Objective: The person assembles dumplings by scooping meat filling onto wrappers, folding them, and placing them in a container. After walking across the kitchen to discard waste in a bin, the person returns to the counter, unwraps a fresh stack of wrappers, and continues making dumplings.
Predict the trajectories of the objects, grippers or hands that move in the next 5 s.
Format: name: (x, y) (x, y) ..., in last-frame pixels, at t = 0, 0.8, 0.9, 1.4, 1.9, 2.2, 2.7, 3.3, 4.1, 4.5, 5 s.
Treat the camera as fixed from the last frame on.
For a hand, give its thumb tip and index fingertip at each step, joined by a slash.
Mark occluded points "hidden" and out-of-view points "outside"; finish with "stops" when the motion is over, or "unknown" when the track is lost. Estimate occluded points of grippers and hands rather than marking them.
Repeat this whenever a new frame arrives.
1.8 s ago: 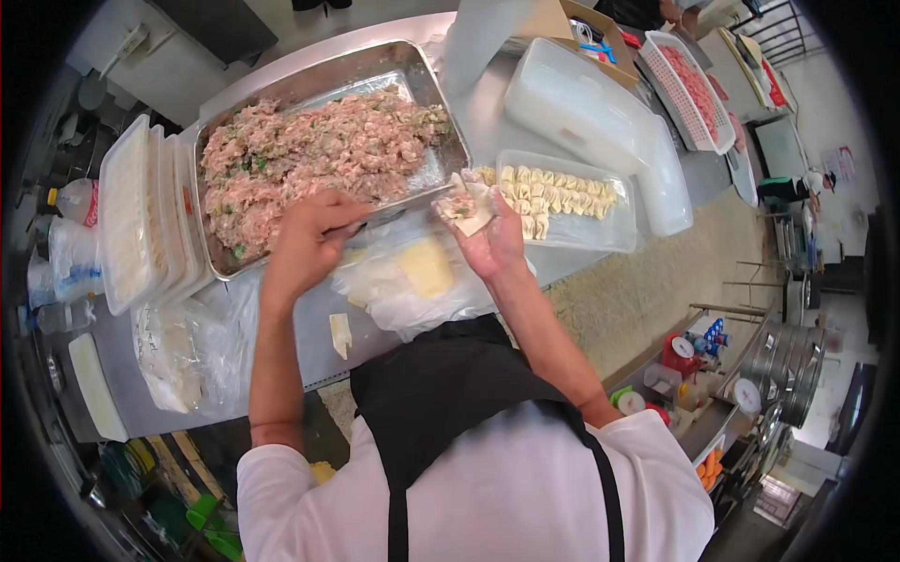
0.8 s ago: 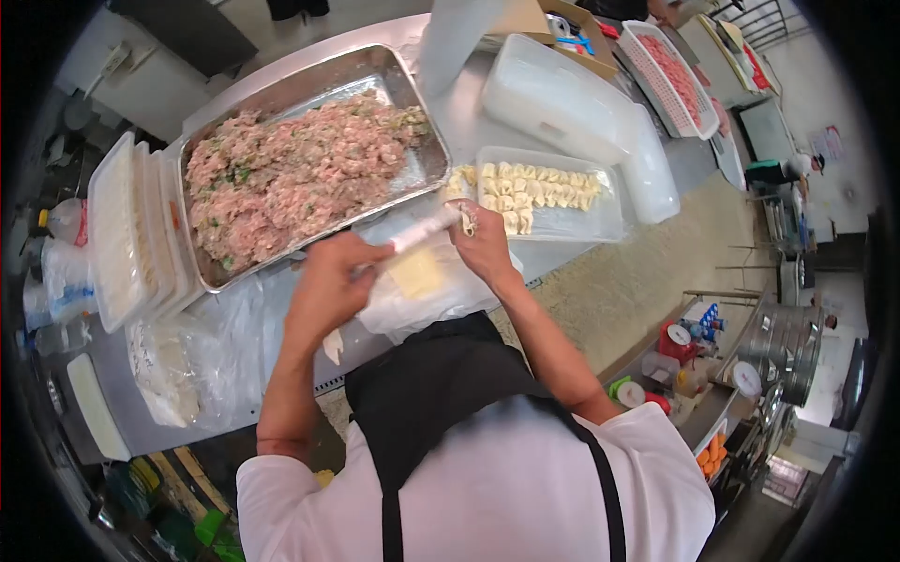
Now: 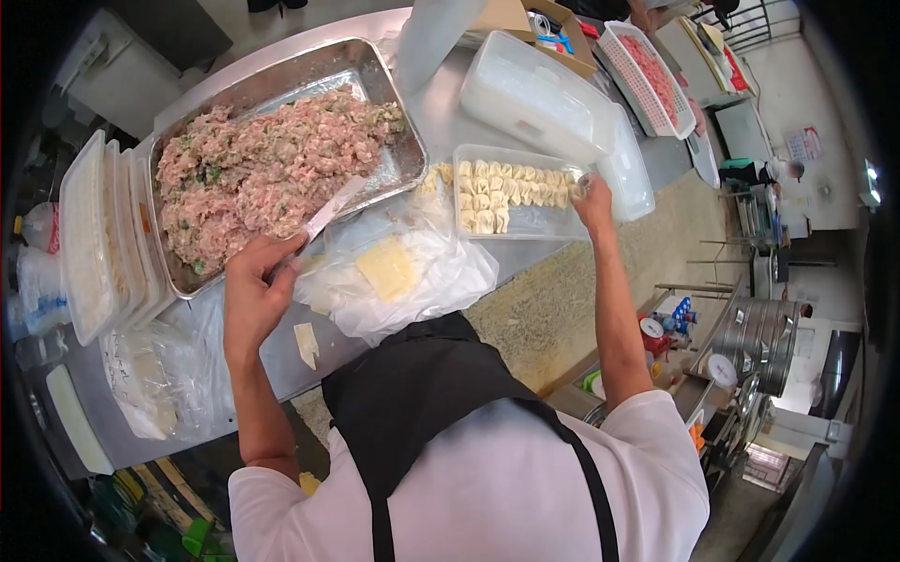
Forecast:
flat metal spreading knife: (326, 214) (330, 219) (322, 220) (302, 231) (267, 233) (245, 238) (282, 221) (303, 219) (362, 229) (357, 214) (321, 219)
dumpling (wrapper with filling): (387, 267) (387, 267) (387, 267) (387, 267) (376, 264) (420, 239) (417, 230) (417, 218) (412, 192) (396, 176) (501, 204)
left hand: (295, 267)/(301, 236) (293, 274)/(303, 243) (289, 275)/(298, 243) (281, 279)/(281, 250) (251, 283)/(250, 248) (208, 279)/(222, 249) (253, 250)/(271, 223) (271, 238)/(287, 219) (325, 273)/(340, 248) (333, 262)/(341, 229) (291, 279)/(301, 246)
right hand: (575, 193)/(583, 179) (570, 196)/(579, 187) (572, 194)/(579, 184) (524, 194)/(524, 184) (392, 281)/(391, 275) (413, 249)/(412, 248) (453, 205)/(411, 198) (445, 199)/(415, 188) (433, 172)/(404, 160) (415, 211)/(406, 168) (489, 192)/(482, 199)

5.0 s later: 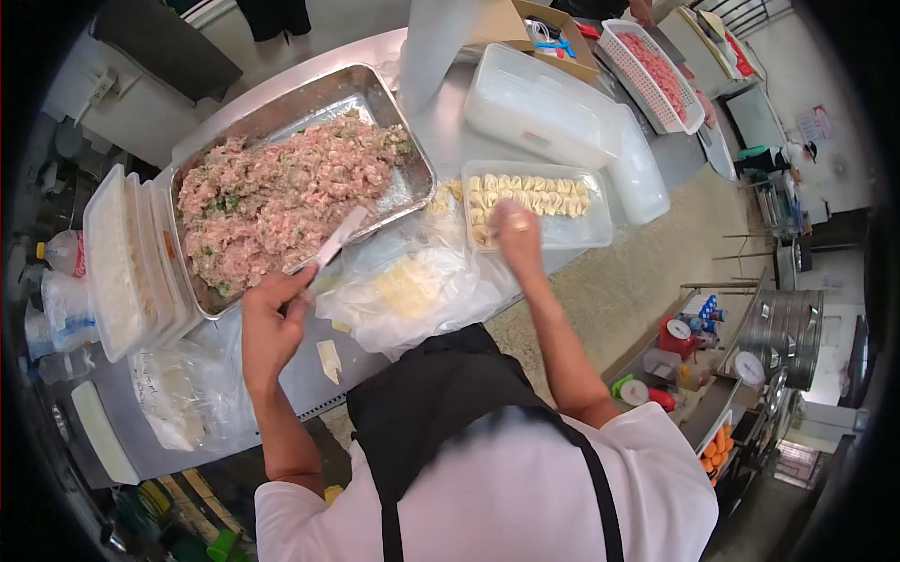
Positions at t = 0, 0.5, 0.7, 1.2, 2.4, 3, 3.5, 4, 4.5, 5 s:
flat metal spreading knife: (333, 243) (337, 246) (327, 248) (332, 251) hidden (318, 225) (331, 229) (345, 222) (391, 243) (355, 241)
dumpling (wrapper with filling): (506, 218) (536, 208) (526, 213) stops
dumpling (wrapper with filling): (405, 284) (405, 284) (405, 284) (405, 284) (414, 288) (447, 263) (479, 238) (460, 232) (444, 212) (465, 211)
left hand: (308, 299)/(316, 268) (311, 298)/(316, 266) (305, 301)/(307, 270) (308, 302)/(312, 271) (296, 266)/(310, 242) (290, 251)/(300, 237) (307, 253)/(319, 241) (314, 246)/(330, 226) (355, 274)/(366, 254) (289, 255)/(300, 237)
right hand: (495, 206)/(490, 213) (534, 213)/(542, 202) (525, 215)/(537, 197) (527, 219)/(538, 210) (420, 294)/(418, 284) (470, 240)/(453, 235) (490, 230)/(462, 215) (477, 219)/(451, 209) (458, 199)/(432, 189) (488, 198)/(464, 184)

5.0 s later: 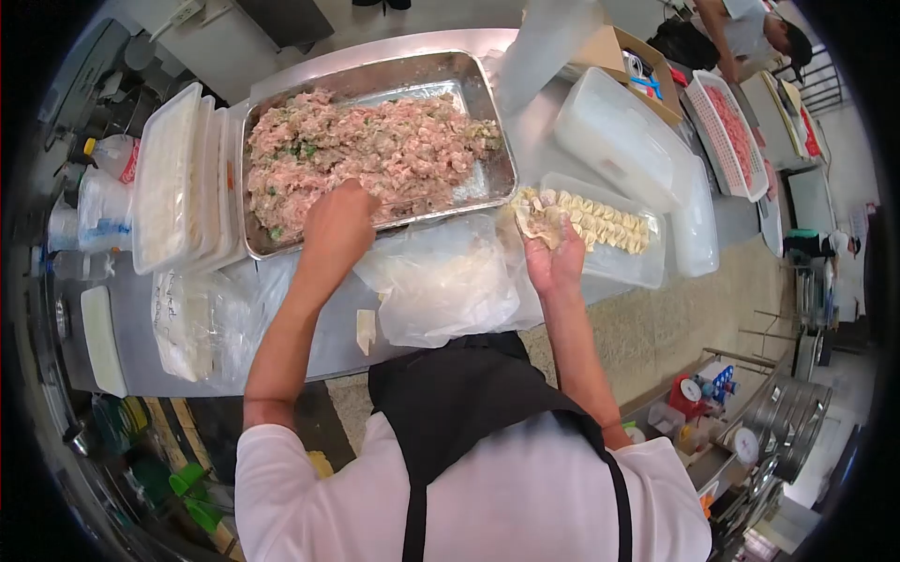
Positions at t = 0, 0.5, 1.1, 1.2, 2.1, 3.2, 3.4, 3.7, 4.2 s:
flat metal spreading knife: (430, 220) (398, 210) (483, 229) (484, 232) (426, 205) (416, 218) (383, 220) (398, 287) (439, 267)
dumpling (wrapper with filling): (539, 221) (524, 226) (521, 213) (519, 212) (575, 241) (620, 244) hidden hidden hidden
thin white plastic sheet: (443, 285) (443, 285) (443, 285) (443, 285) (443, 285) (443, 285) (443, 285) (451, 303) (453, 289)
left hand: (362, 216)/(377, 201) (361, 216)/(376, 205) (443, 258)/(460, 242) (444, 256)/(461, 245) (380, 254)/(392, 226) (379, 267)/(385, 235) (365, 267)/(361, 237) (388, 313)/(378, 299) (432, 300)/(419, 292)
right hand: (566, 214)/(545, 194) (548, 216)/(527, 200) (545, 207)/(519, 189) (541, 204)/(516, 186) (568, 220)/(558, 230) (613, 251)/(624, 238) (578, 266)/(592, 248) (487, 306)/(490, 280) (477, 305)/(481, 270)

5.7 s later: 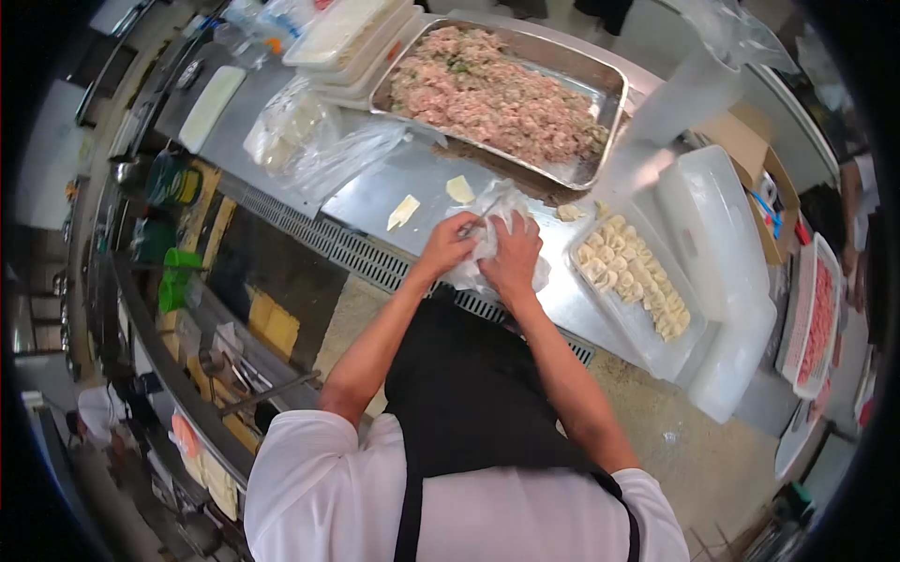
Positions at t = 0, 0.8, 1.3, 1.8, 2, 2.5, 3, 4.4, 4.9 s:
flat metal spreading knife: (471, 225) (469, 176) (497, 219) (482, 207) (467, 196) (465, 198) (455, 200) stops
thin white plastic sheet: (489, 236) (510, 230) (496, 258) (488, 245) (476, 245) (482, 239) (470, 243) stops
torn wrapper scrap: (404, 212) (454, 202) (491, 243) hidden hidden hidden hidden hidden hidden
torn wrapper scrap: (460, 188) (460, 194) (490, 243) hidden hidden hidden hidden hidden hidden
crumpled dough scrap: (570, 212) (570, 212) (570, 212) (570, 212) (570, 212) (570, 212) (570, 212) (511, 220) (494, 214)
left hand: (479, 240)/(483, 223) (447, 188)/(454, 182) (483, 241)/(483, 231) (475, 234)/(478, 216) (464, 226)/(458, 206) (462, 227)/(454, 205) (452, 221)/(453, 211) stops
right hand: (486, 257)/(497, 218) (524, 240)/(545, 224) (499, 253)/(536, 225) (488, 249)/(510, 217) (475, 242)/(492, 205) (523, 210)/(524, 202) (470, 225)/(483, 217) (520, 228)/(532, 222) (491, 222)/(509, 210)

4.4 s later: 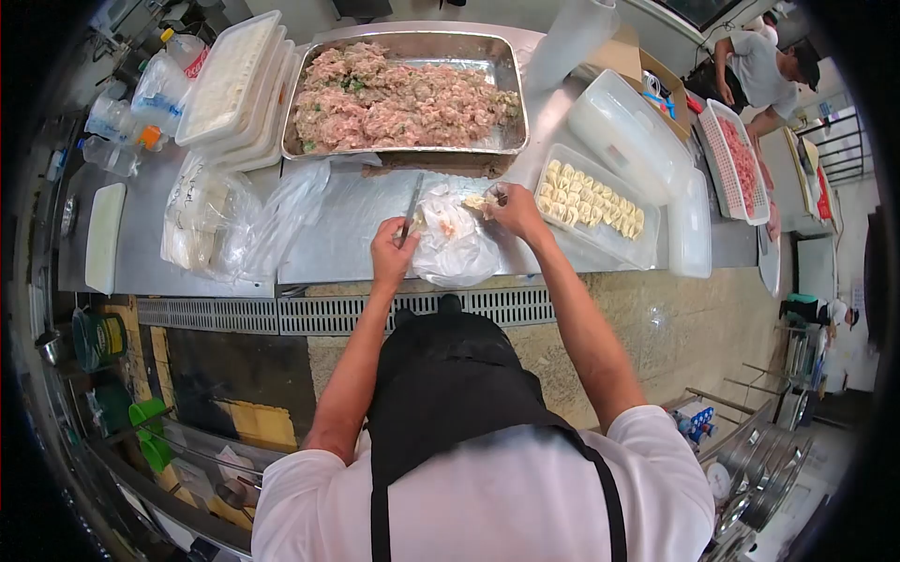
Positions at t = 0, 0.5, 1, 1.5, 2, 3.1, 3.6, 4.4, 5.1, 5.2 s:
flat metal spreading knife: (411, 209) (411, 209) (393, 219) (423, 233) (335, 298) (171, 395) (135, 411) (94, 381) (85, 389) (78, 388)
thin white plastic sheet: (453, 237) (450, 237) (432, 236) (443, 222) (459, 238) (176, 327) (108, 349) (74, 329) (37, 323) (31, 330)
crumpled dough scrap: (477, 204) (466, 204) (447, 233) (445, 231) hidden hidden hidden hidden hidden hidden
left hand: (417, 233)/(410, 221) (417, 234)/(411, 222) (393, 242)/(385, 229) (433, 236)/(434, 224) (344, 298)/(341, 284) (175, 398)/(177, 395) (138, 411)/(142, 411) (95, 383)/(97, 383) (85, 388)/(87, 388) (79, 387)/(81, 387)
right hand: (486, 207)/(492, 198) (463, 213)/(472, 196) (446, 275)/(452, 209) (445, 240)/(441, 209) (451, 249)/(455, 225) (166, 333)/(168, 325) (102, 361)/(100, 352) (71, 334)/(71, 329) (40, 323)/(38, 317) (33, 327)/(31, 321)

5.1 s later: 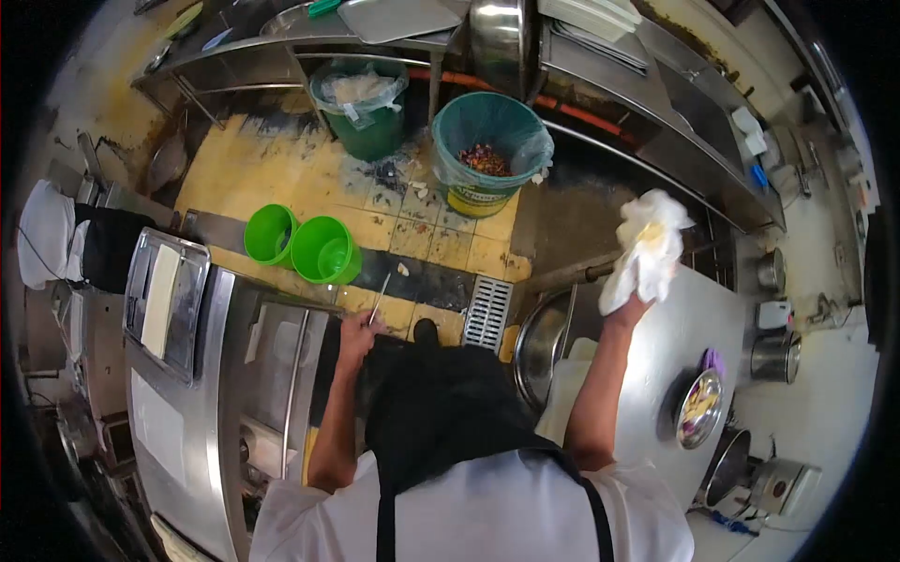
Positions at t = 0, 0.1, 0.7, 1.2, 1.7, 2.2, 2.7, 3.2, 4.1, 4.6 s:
flat metal spreading knife: (380, 298) (384, 269) (377, 296) (347, 432) outside outside outside outside outside outside
thin white plastic sheet: (647, 249) (662, 187) (477, 127) hidden hidden hidden hidden hidden hidden hidden
left hand: (382, 319)/(381, 315) (387, 294)/(386, 291) (392, 313)/(390, 313) (366, 435)/(362, 431) outside outside outside outside outside outside
right hand: (639, 260)/(654, 244) (654, 203)/(675, 190) (508, 116)/(514, 105) (371, 362)/(364, 358) outside outside outside outside outside outside

